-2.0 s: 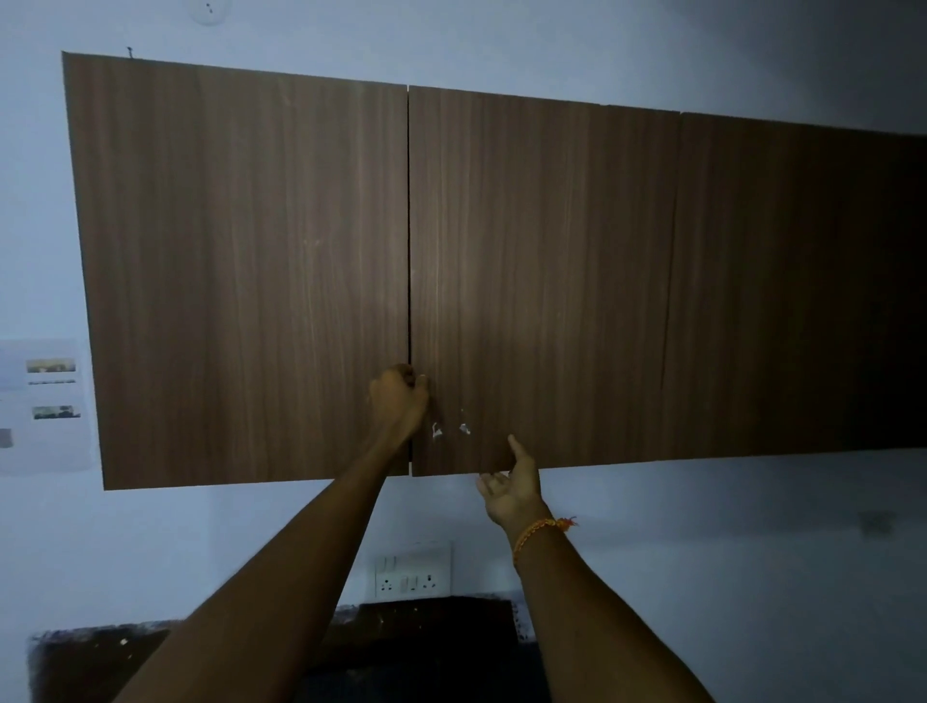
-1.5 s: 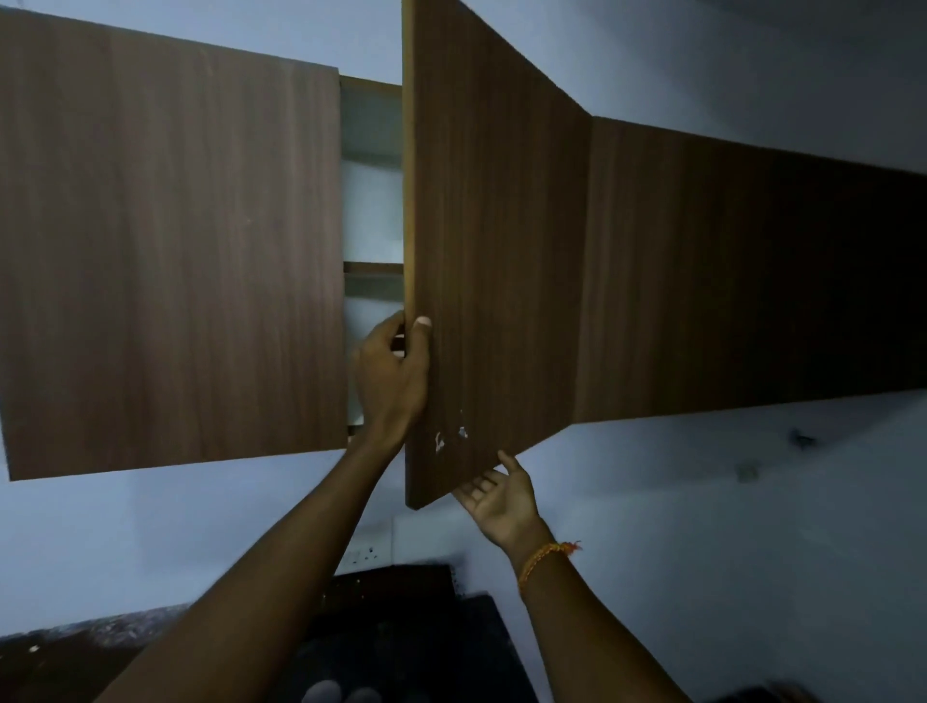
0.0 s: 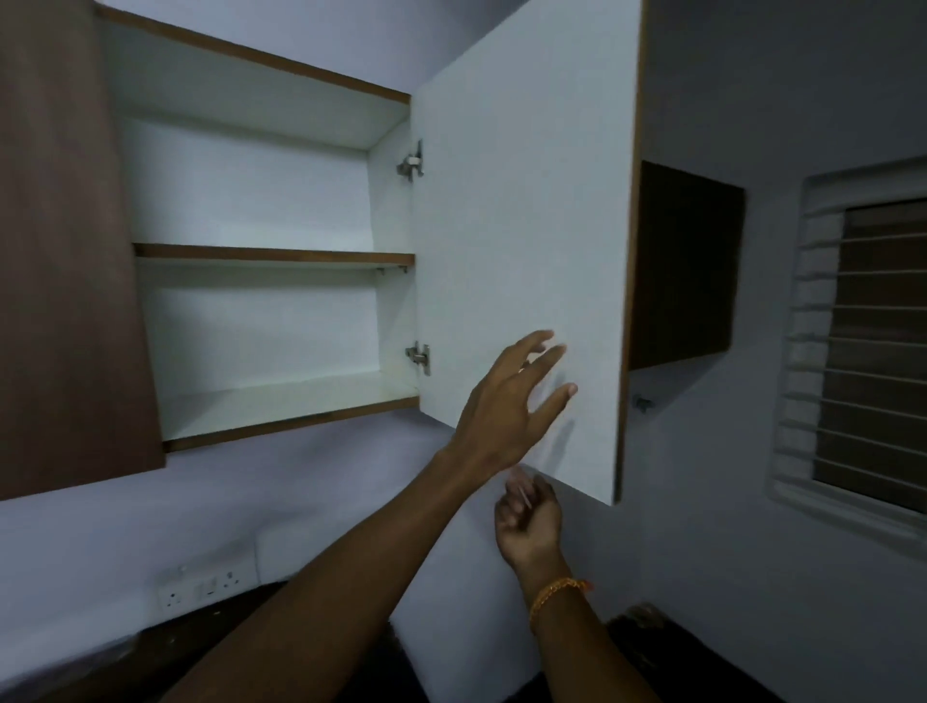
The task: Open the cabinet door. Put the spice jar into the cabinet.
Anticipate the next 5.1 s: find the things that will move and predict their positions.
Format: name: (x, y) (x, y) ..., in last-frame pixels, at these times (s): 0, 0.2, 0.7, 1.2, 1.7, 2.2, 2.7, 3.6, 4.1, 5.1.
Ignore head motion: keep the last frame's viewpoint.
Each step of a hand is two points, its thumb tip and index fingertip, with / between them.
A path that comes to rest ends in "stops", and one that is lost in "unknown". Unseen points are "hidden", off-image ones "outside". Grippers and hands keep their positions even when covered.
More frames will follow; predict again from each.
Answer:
brown wooden cabinet door with white inside: (514, 254) (426, 291) stops
brown wooden cabinet door with white inside: (65, 254) (65, 254) (65, 254) outside outside hidden hidden outside stops
left hand: (567, 385)/(559, 348) (370, 366)/(367, 343) (68, 379)/(49, 345) (65, 395)/(32, 350) outside unknown
right hand: (523, 476)/(516, 481) (407, 464)/(399, 479) (155, 421)/(143, 418) (123, 423)/(120, 421) outside unknown

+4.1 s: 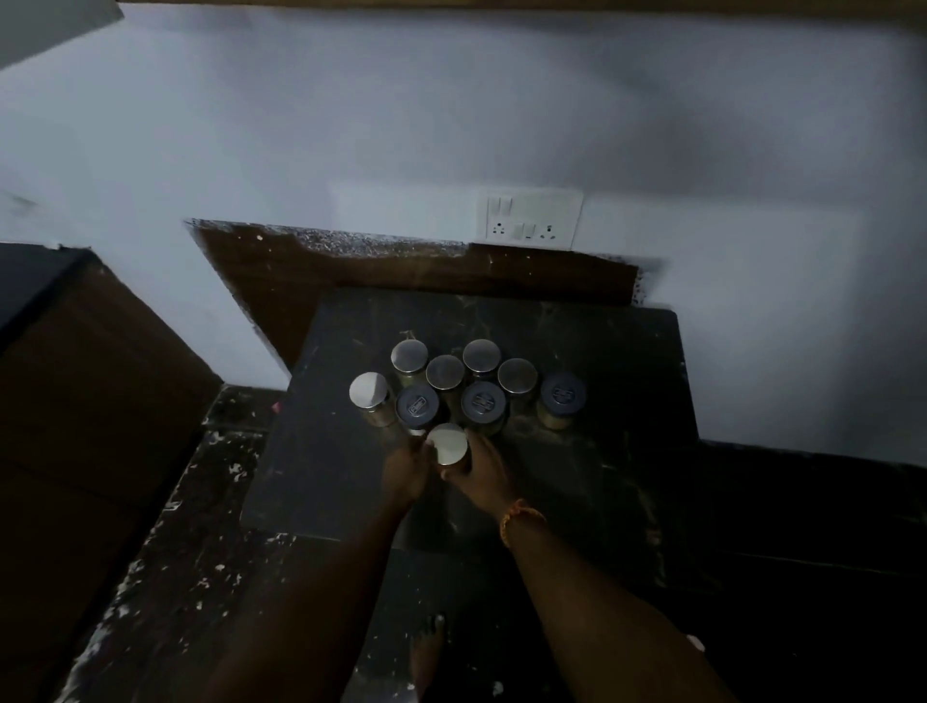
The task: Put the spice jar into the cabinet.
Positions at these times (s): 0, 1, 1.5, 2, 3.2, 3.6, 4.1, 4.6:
silver-lidded jar of orange powder: (448, 452) (512, 369) (659, 171) outside outside outside outside outside
left hand: (427, 442)/(432, 452) (468, 394)/(470, 336) (656, 286)/(556, 151) (606, 89)/outside outside outside outside outside
right hand: (446, 475)/(467, 431) (507, 367)/(548, 303) (750, 115)/(736, 66) outside outside outside outside outside

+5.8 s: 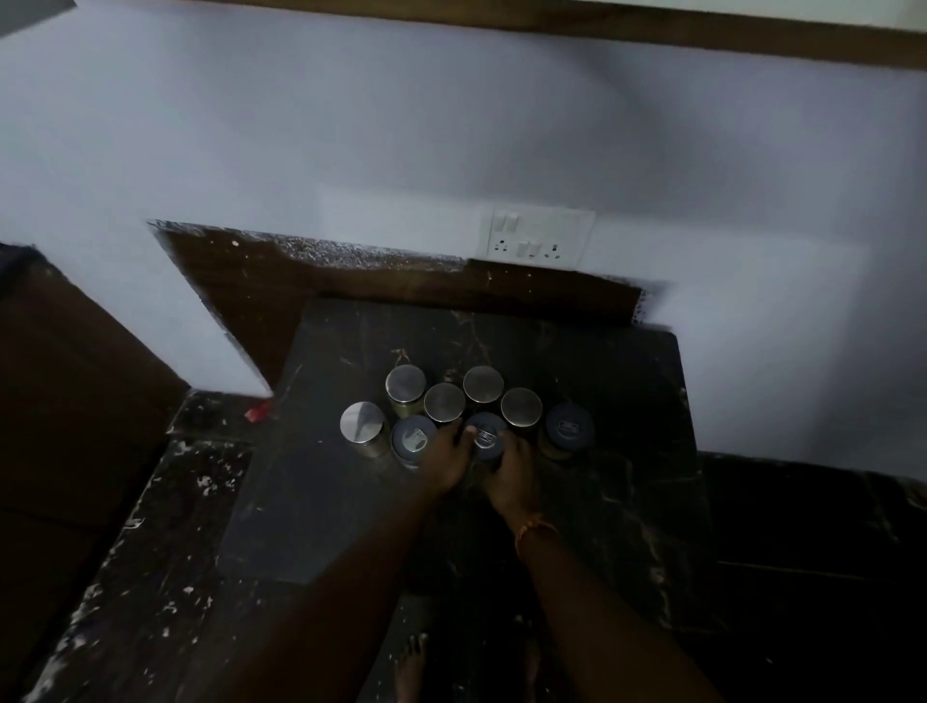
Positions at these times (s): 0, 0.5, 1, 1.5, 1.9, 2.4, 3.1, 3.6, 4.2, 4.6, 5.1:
grey-lidded jar of coriander powder: (487, 444) (493, 443) (522, 308) (603, 145) (720, 67) outside outside outside outside outside outside
left hand: (472, 425)/(475, 427) (468, 422)/(482, 439) (469, 328)/(493, 309) (610, 203)/(545, 114) (735, 99)/outside outside outside outside outside (847, 75)/(895, 53) (447, 392)/(464, 383)
right hand: (475, 464)/(498, 432) (472, 454)/(502, 426) (525, 305)/(585, 241) (661, 163)/(719, 99) (876, 76)/(852, 35) outside outside outside outside outside (534, 411)/(533, 404)

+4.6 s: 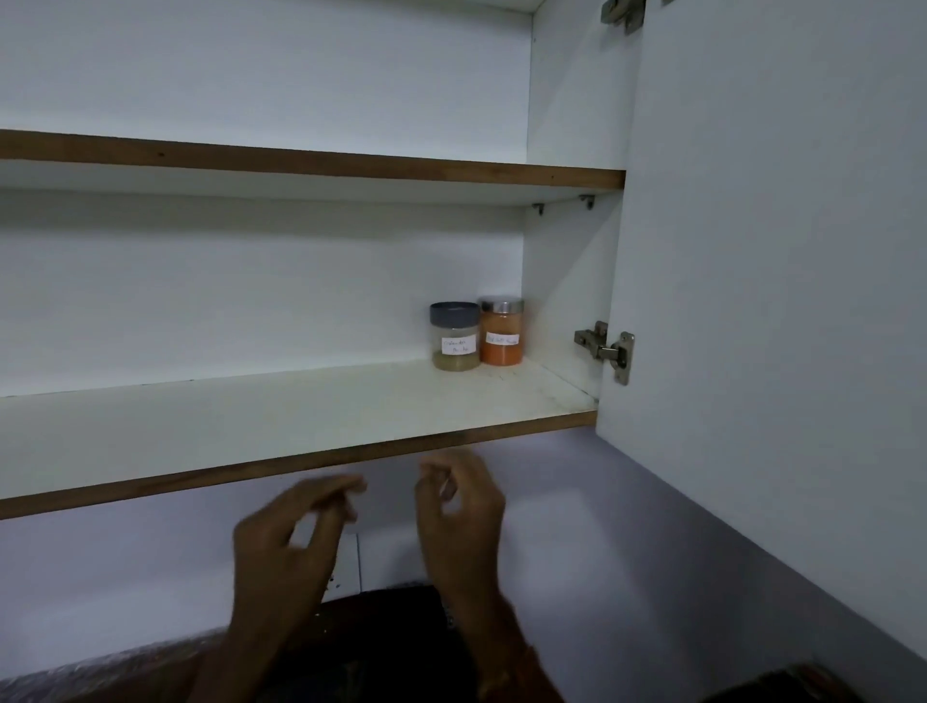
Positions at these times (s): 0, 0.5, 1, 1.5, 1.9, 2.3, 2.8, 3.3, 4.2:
grey-lidded jar of black pepper: outside outside outside outside outside outside (196, 544) (347, 308) (399, 345)
left hand: (337, 494)/(360, 475) outside outside outside outside outside (82, 640)/(79, 568) (320, 345)/(300, 310) (384, 374)/(373, 373)
right hand: (429, 472)/(419, 467) outside outside outside outside (179, 680)/(170, 664) (198, 593)/(252, 514) (340, 340)/(365, 312) (397, 371)/(411, 358)

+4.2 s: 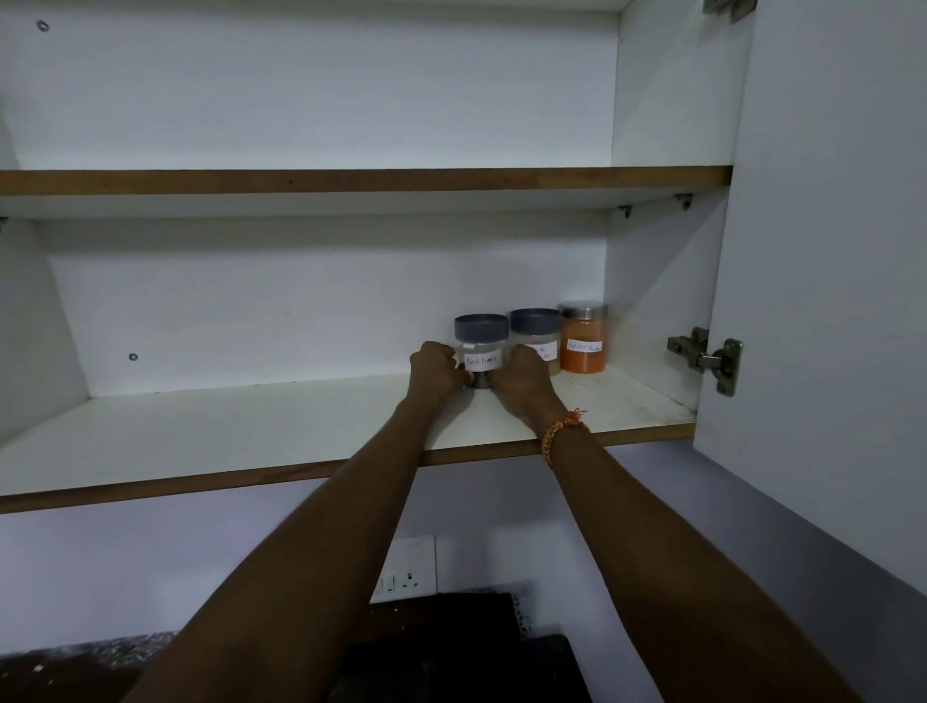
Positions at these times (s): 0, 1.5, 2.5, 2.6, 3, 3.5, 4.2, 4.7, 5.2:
silver-lidded jar of cinnamon: outside outside outside outside outside (195, 701) (278, 532) (367, 299) (423, 343)
left hand: (468, 379)/(457, 378) (301, 643)/(315, 611) outside outside outside outside (187, 590)/(189, 532) (334, 332)/(333, 301) (405, 371)/(407, 351)
right hand: (481, 376)/(493, 364) (391, 613)/(380, 600) outside outside outside outside/(211, 653) (276, 563)/(306, 503) (367, 328)/(389, 294) (422, 367)/(437, 343)

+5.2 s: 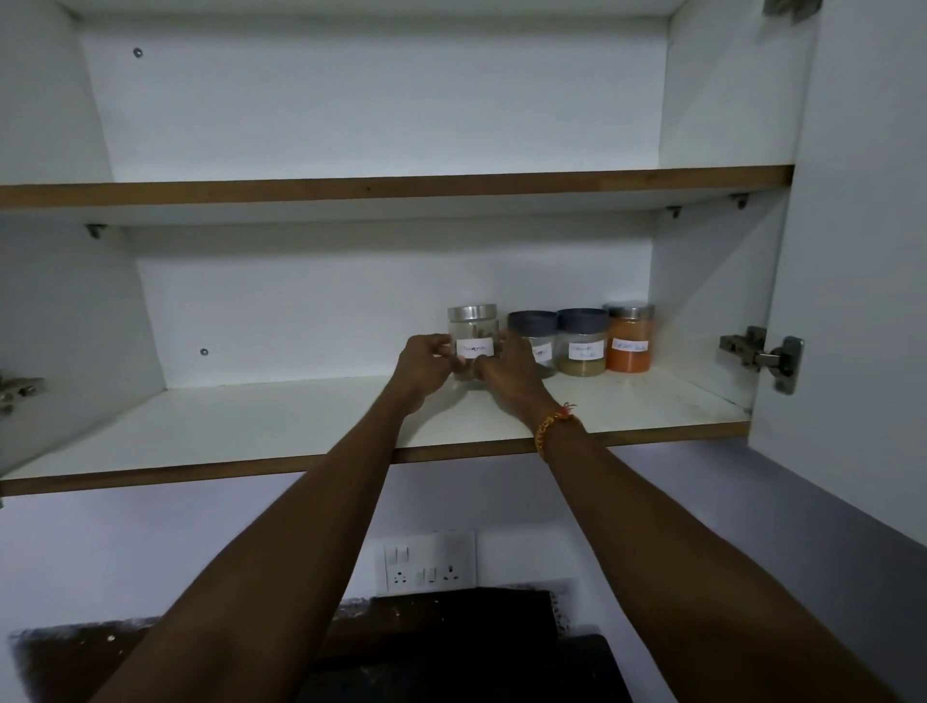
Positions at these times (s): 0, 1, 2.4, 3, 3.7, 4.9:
silver-lidded jar of green fennel seeds: outside outside outside outside outside (367, 493)
left hand: (458, 367)/(459, 348) (474, 379)/(468, 368) outside outside outside/(203, 666) (329, 543)/(315, 482)
right hand: (474, 363)/(488, 341) (488, 363)/(489, 358) outside outside outside/(287, 651) (407, 511)/(411, 472)

